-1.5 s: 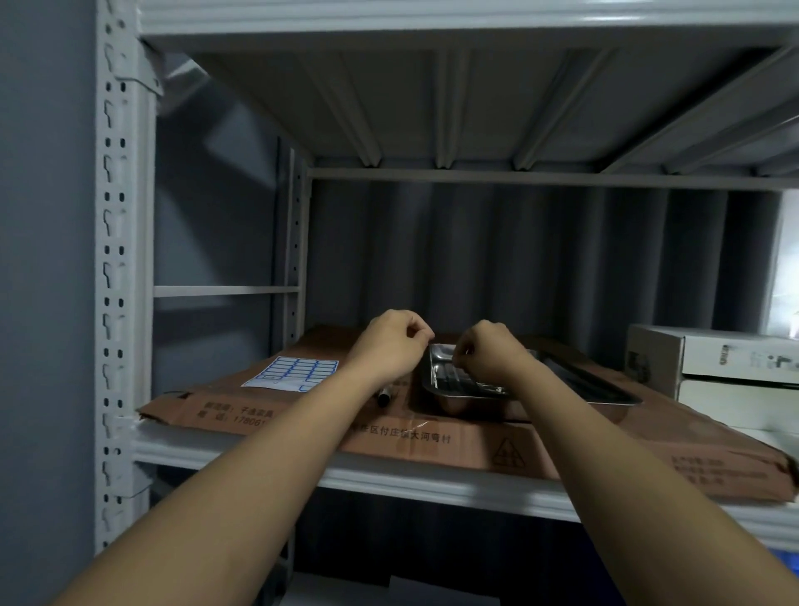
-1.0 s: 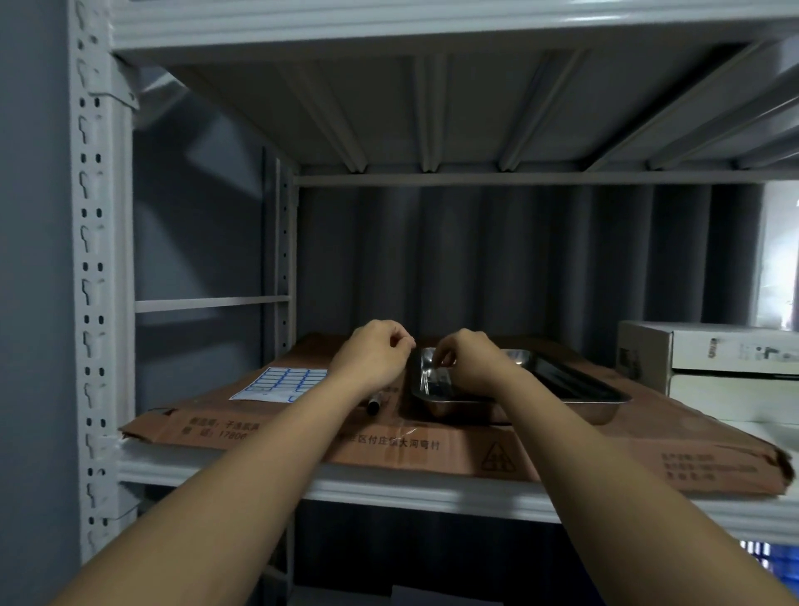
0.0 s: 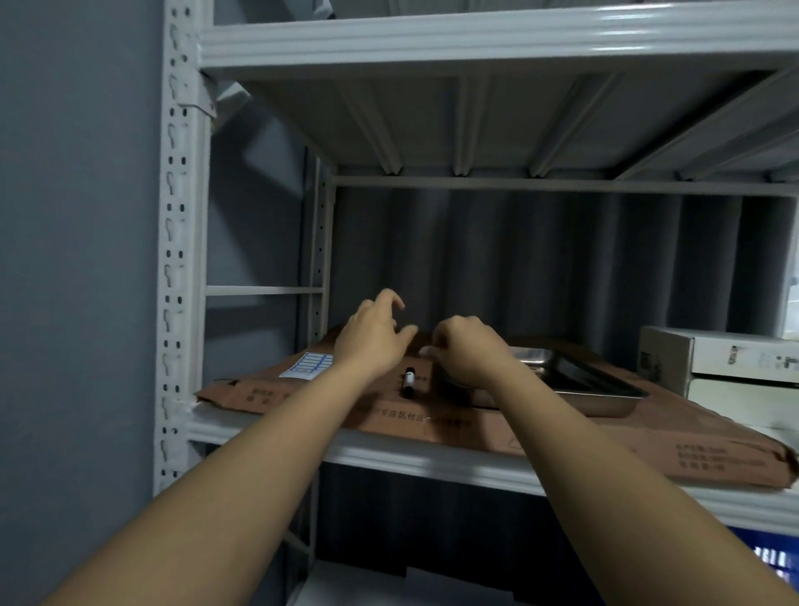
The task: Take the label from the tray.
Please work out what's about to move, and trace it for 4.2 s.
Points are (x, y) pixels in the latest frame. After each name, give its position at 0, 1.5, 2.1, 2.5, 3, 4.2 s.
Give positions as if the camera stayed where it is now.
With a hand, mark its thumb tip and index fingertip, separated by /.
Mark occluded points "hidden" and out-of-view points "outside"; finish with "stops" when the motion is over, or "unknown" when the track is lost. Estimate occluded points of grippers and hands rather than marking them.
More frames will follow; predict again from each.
sheet of blue-bordered labels: (308, 366) (322, 347) (294, 286) (262, 294) (257, 324) (279, 321)
small label marked 1-3: hidden hidden (273, 276) (263, 263) (252, 283) (318, 286)
left hand: (410, 322)/(405, 309) (293, 355)/(285, 350) (273, 289)/(272, 276) (263, 272)/(272, 268) (244, 288)/(266, 283) (245, 336)/(263, 288)
right hand: (433, 348)/(432, 338) (338, 351)/(334, 342) (319, 290)/(334, 259) (272, 273)/(273, 273) (254, 277)/(251, 272) (331, 291)/(321, 289)

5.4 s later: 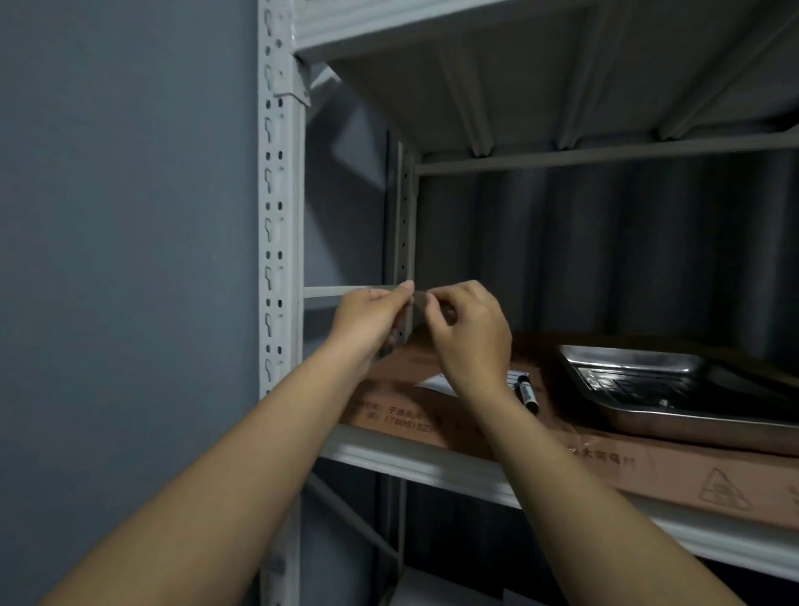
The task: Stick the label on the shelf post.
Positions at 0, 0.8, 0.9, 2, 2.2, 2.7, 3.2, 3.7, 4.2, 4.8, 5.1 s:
small label marked 1-3: (419, 299) (253, 266) (247, 268) (261, 301) (261, 307) (265, 253) stops
left hand: (411, 278)/(415, 300) (234, 260)/(237, 276) (226, 260)/(226, 273) (241, 293)/(244, 305) (238, 298)/(241, 308) (241, 251)/(251, 258) (246, 246)/(255, 257) stops
right hand: (428, 294)/(427, 297) (286, 251)/(291, 254) (272, 253)/(273, 255) (279, 301)/(278, 302) (277, 308)/(276, 307) (275, 246)/(272, 249) (279, 243)/(277, 251) (280, 243)/(282, 251) (281, 247)/(280, 255) (280, 249)/(284, 255) (279, 250)/(303, 236)

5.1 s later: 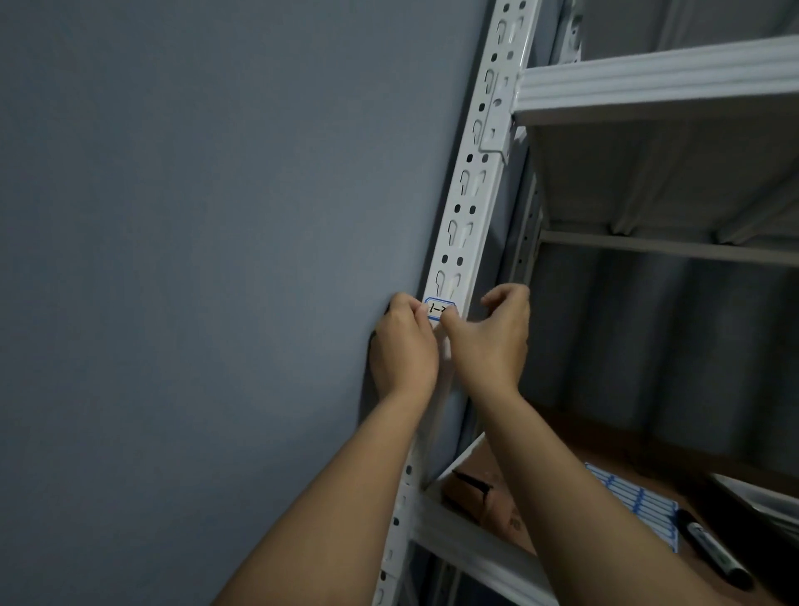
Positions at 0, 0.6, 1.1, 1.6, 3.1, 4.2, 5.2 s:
left hand: (417, 302)/(418, 311) (406, 327)/(421, 300) (408, 326)/(413, 287) (413, 331)/(412, 291) (414, 339)/(427, 290) (411, 352)/(430, 312) (415, 351)/(418, 295)
right hand: (450, 309)/(482, 299) (419, 290)/(464, 280) (438, 300)/(441, 294) (429, 312)/(447, 287) (450, 301)/(444, 293) (435, 300)/(447, 298) (423, 290)/(453, 294)

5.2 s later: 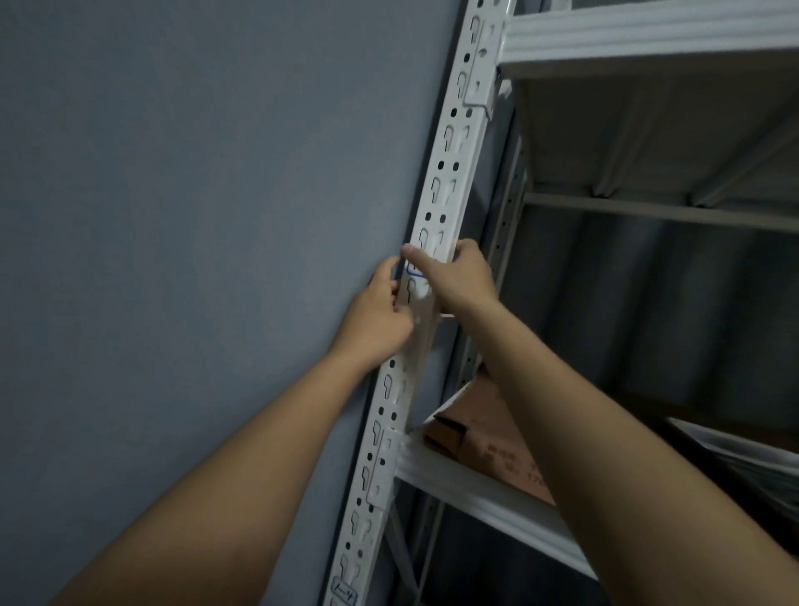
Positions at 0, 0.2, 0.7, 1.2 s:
left hand: (399, 305)/(402, 252) (400, 305)/(406, 255) (399, 305)/(407, 253) (407, 316)/(421, 242)
right hand: (407, 246)/(436, 251) (413, 247)/(437, 251) (406, 271)/(437, 250) (445, 308)/(434, 241)

